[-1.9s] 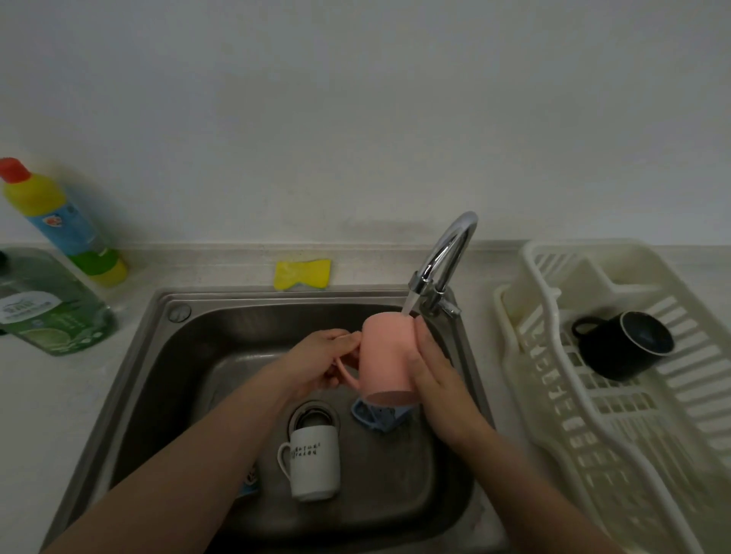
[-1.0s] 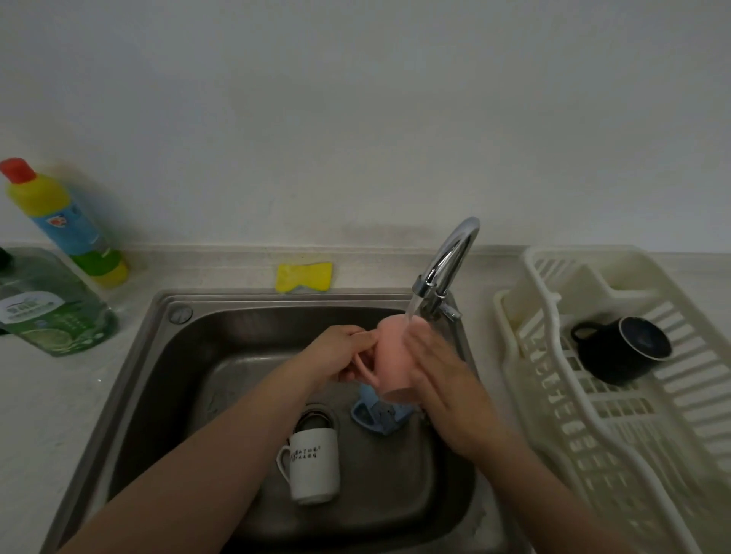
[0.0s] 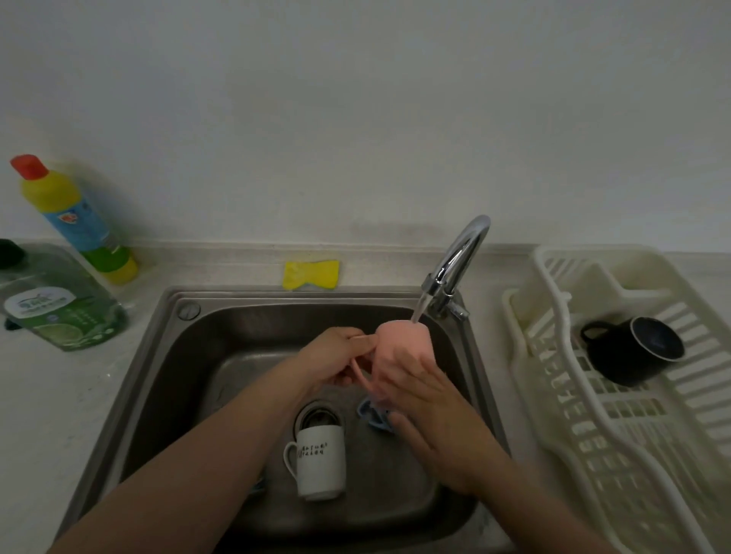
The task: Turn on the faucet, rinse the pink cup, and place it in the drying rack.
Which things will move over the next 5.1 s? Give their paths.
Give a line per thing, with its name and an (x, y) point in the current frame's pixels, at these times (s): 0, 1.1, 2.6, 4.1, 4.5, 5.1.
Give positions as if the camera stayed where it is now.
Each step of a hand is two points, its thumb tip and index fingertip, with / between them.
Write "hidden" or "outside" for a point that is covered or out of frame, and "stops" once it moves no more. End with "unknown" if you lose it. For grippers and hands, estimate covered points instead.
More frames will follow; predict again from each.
left hand: (376, 336)/(374, 354) (373, 338)/(371, 356) (366, 331)/(365, 350) (385, 350)/(374, 361) (373, 347)/(366, 363) (376, 341)/(373, 357)
right hand: (388, 410)/(374, 363) (387, 391)/(381, 347) (390, 405)/(381, 358) (456, 325)/(449, 329) (459, 310)/(463, 316) (412, 343)/(416, 325)

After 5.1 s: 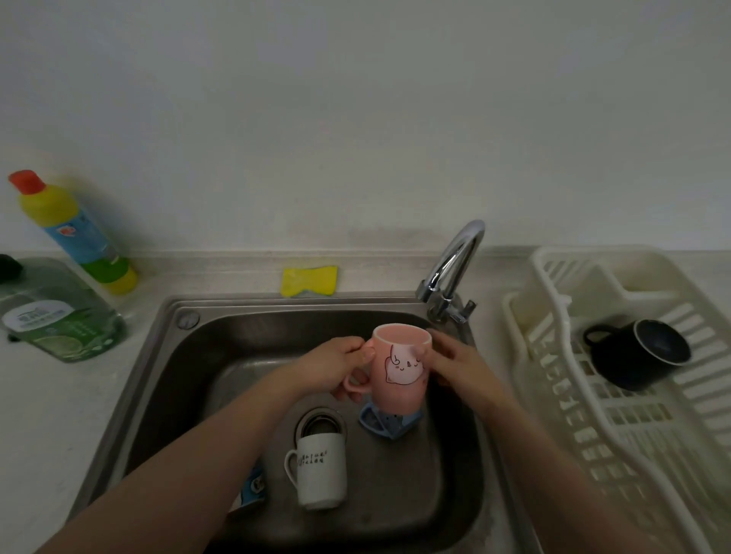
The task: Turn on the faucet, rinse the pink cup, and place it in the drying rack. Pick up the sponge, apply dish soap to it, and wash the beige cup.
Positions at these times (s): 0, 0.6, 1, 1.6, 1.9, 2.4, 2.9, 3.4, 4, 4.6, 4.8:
pink cat mug: (399, 369) (403, 394) (629, 365) (687, 408) (686, 409) (715, 444) (674, 426) stops
yellow and green sponge: (310, 280) (310, 280) (310, 280) (310, 280) (310, 280) (310, 280) (310, 280) (303, 283) (78, 273) (113, 279) (190, 334)
left hand: (373, 349)/(370, 365) (376, 365)/(375, 383) (591, 336)/(580, 349) (655, 388)/(637, 390) (660, 384)/(634, 390) (664, 364)/(650, 359) (309, 346)/(305, 341) (234, 351)/(237, 350) outside outside (56, 362)/(77, 331)
right hand: (408, 351)/(413, 332) (404, 393)/(410, 375) (646, 413)/(677, 343) (712, 444)/(726, 403) (721, 437)/(713, 403) (729, 388)/(723, 371) (335, 339)/(338, 307) (315, 295)/(312, 289) (69, 267)/(64, 253) (100, 273)/(102, 260) (188, 330)/(179, 318)

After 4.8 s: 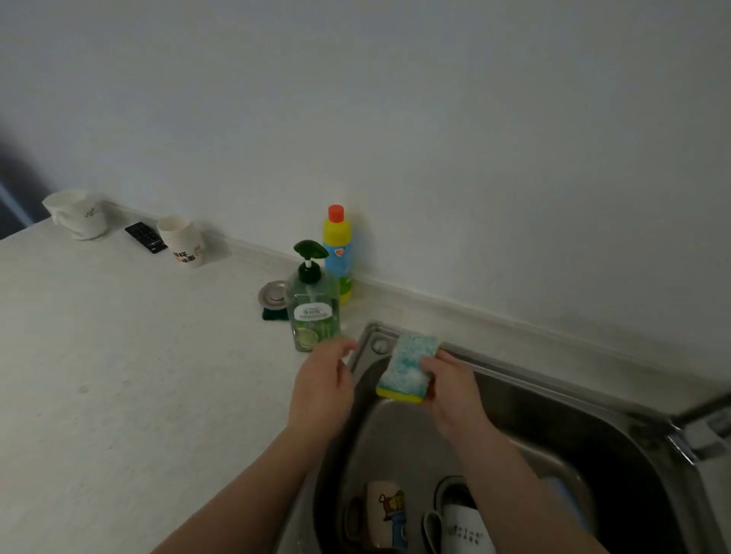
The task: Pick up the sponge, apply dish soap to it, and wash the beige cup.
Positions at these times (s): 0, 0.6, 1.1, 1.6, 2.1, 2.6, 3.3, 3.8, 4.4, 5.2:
yellow and green sponge: (408, 367) (471, 520) (513, 492) (535, 439) (539, 472) (531, 487) (531, 496) (543, 526) (532, 504) (541, 496)
beige cartoon mug: (384, 515) (390, 522) (439, 480) (526, 436) (539, 448) (515, 460) (535, 482) (541, 512) (524, 503) (508, 512)
left hand: (339, 359)/(354, 339) (368, 495)/(362, 495) (420, 478)/(420, 490) (502, 439)/(492, 434) (512, 456)/(505, 425) (504, 471)/(497, 420) (512, 492)/(501, 450) (529, 519)/(534, 517) (512, 504)/(508, 493) (495, 496)/(494, 484)
right hand: (419, 365)/(412, 351) (483, 514)/(476, 497) (525, 476)/(514, 471) (594, 522)/(549, 458) (535, 501)/(517, 467) (522, 476)/(515, 455) (529, 520)/(518, 483) (550, 524)/(543, 503) (539, 512)/(522, 496) outside/(501, 501)

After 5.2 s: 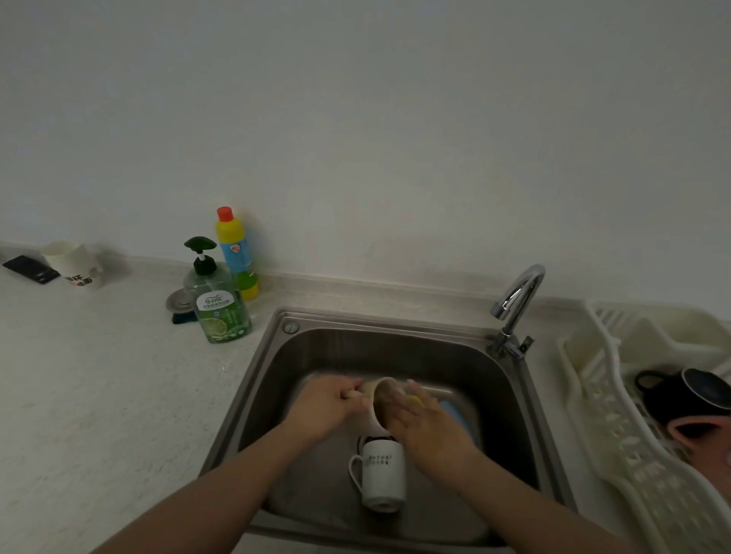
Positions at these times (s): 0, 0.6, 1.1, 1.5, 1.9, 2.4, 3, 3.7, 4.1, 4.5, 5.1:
yellow and green sponge: (411, 399) (426, 402) (422, 406) (403, 430) (420, 424) (437, 417) (451, 424) (428, 422) (415, 421) (383, 437) (386, 435)
beige cartoon mug: (378, 407) (386, 414) (387, 418) (397, 413) (402, 416) (404, 424) (410, 431) (383, 419) (372, 428) (383, 421) (388, 419)
left hand: (367, 397)/(368, 392) (378, 408)/(378, 394) (379, 412)/(379, 391) (380, 415)/(380, 393) (388, 410)/(387, 392) (389, 420)/(396, 417) (397, 425)/(405, 422) (368, 414)/(368, 400) (357, 425)/(358, 431) (364, 427)/(357, 437) (366, 425)/(358, 436)
right hand: (407, 444)/(381, 408) (438, 459)/(407, 425) (423, 450)/(395, 424) (400, 425)/(391, 409) (402, 438)/(389, 428) (439, 476)/(413, 441) (433, 466)/(409, 429) (384, 444)/(377, 424) (399, 460)/(375, 431) (378, 427)/(381, 407) (384, 425)/(382, 401)

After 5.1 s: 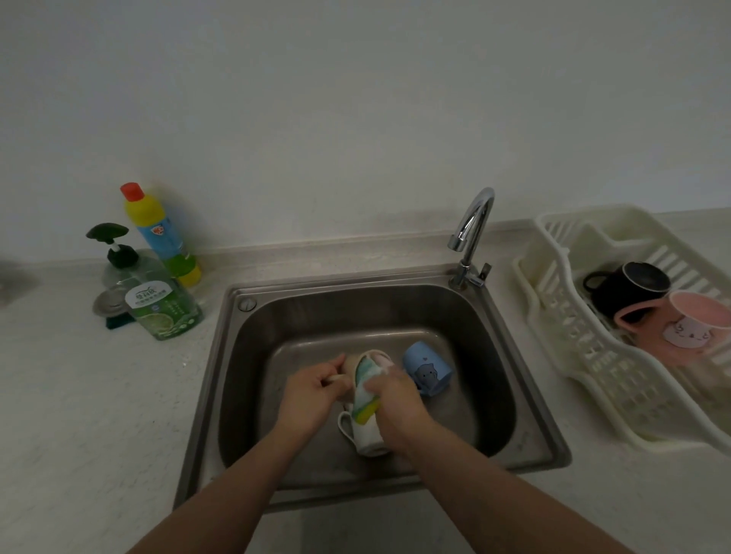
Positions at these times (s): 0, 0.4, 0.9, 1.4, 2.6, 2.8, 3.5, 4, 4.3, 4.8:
yellow and green sponge: (367, 390) (365, 387) (412, 370) (408, 360) (417, 372) (418, 374) (375, 392) (414, 371) (381, 388) (392, 370)
beige cartoon mug: (365, 374) (370, 378) (363, 375) (365, 380) (373, 381) (368, 380) (376, 380) (365, 392) (372, 377) (376, 379)
left hand: (345, 384)/(339, 396) (350, 380)/(348, 385) (349, 373)/(352, 369) (349, 383)/(346, 390) (349, 382)/(338, 390) (353, 382)/(347, 391) (353, 383)/(348, 393) (354, 387)/(356, 384) (357, 387)/(359, 393) (356, 380)/(358, 384)
right hand: (362, 381)/(356, 357) (370, 388)/(357, 374) (385, 398)/(363, 372) (408, 398)/(374, 379) (378, 420)/(359, 398) (386, 400)/(369, 373) (373, 399)/(361, 383) (414, 429)/(385, 401) (374, 387)/(376, 375) (381, 400)/(367, 392)

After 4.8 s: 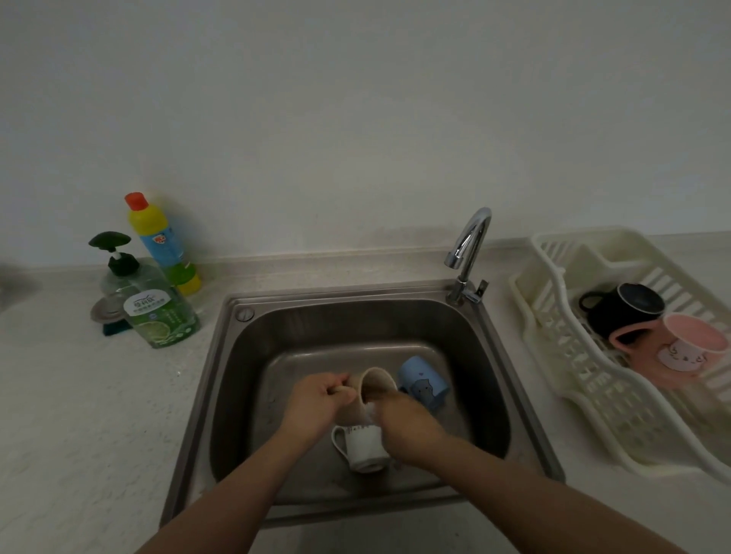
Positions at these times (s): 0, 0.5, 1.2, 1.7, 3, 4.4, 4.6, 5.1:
yellow and green sponge: (386, 386) (397, 370) (374, 395) (370, 368) (367, 382) (359, 378) (380, 345) (383, 376)
beige cartoon mug: (370, 394) (367, 394) (369, 374) (366, 393) (351, 374) (361, 357) (360, 374) (340, 359)
left hand: (350, 394)/(352, 399) (352, 382)/(347, 394) (344, 364)/(349, 381) (344, 366)/(349, 380) (322, 355)/(329, 366) (331, 354)/(339, 362) (325, 357)/(337, 363) (306, 348)/(330, 346)
right hand: (375, 415)/(361, 407) (405, 399)/(379, 368) (391, 461)/(366, 416) (393, 444)/(363, 399) (381, 420)/(359, 393) (381, 435)/(346, 398) (396, 388)/(374, 345) (404, 396)/(378, 366)

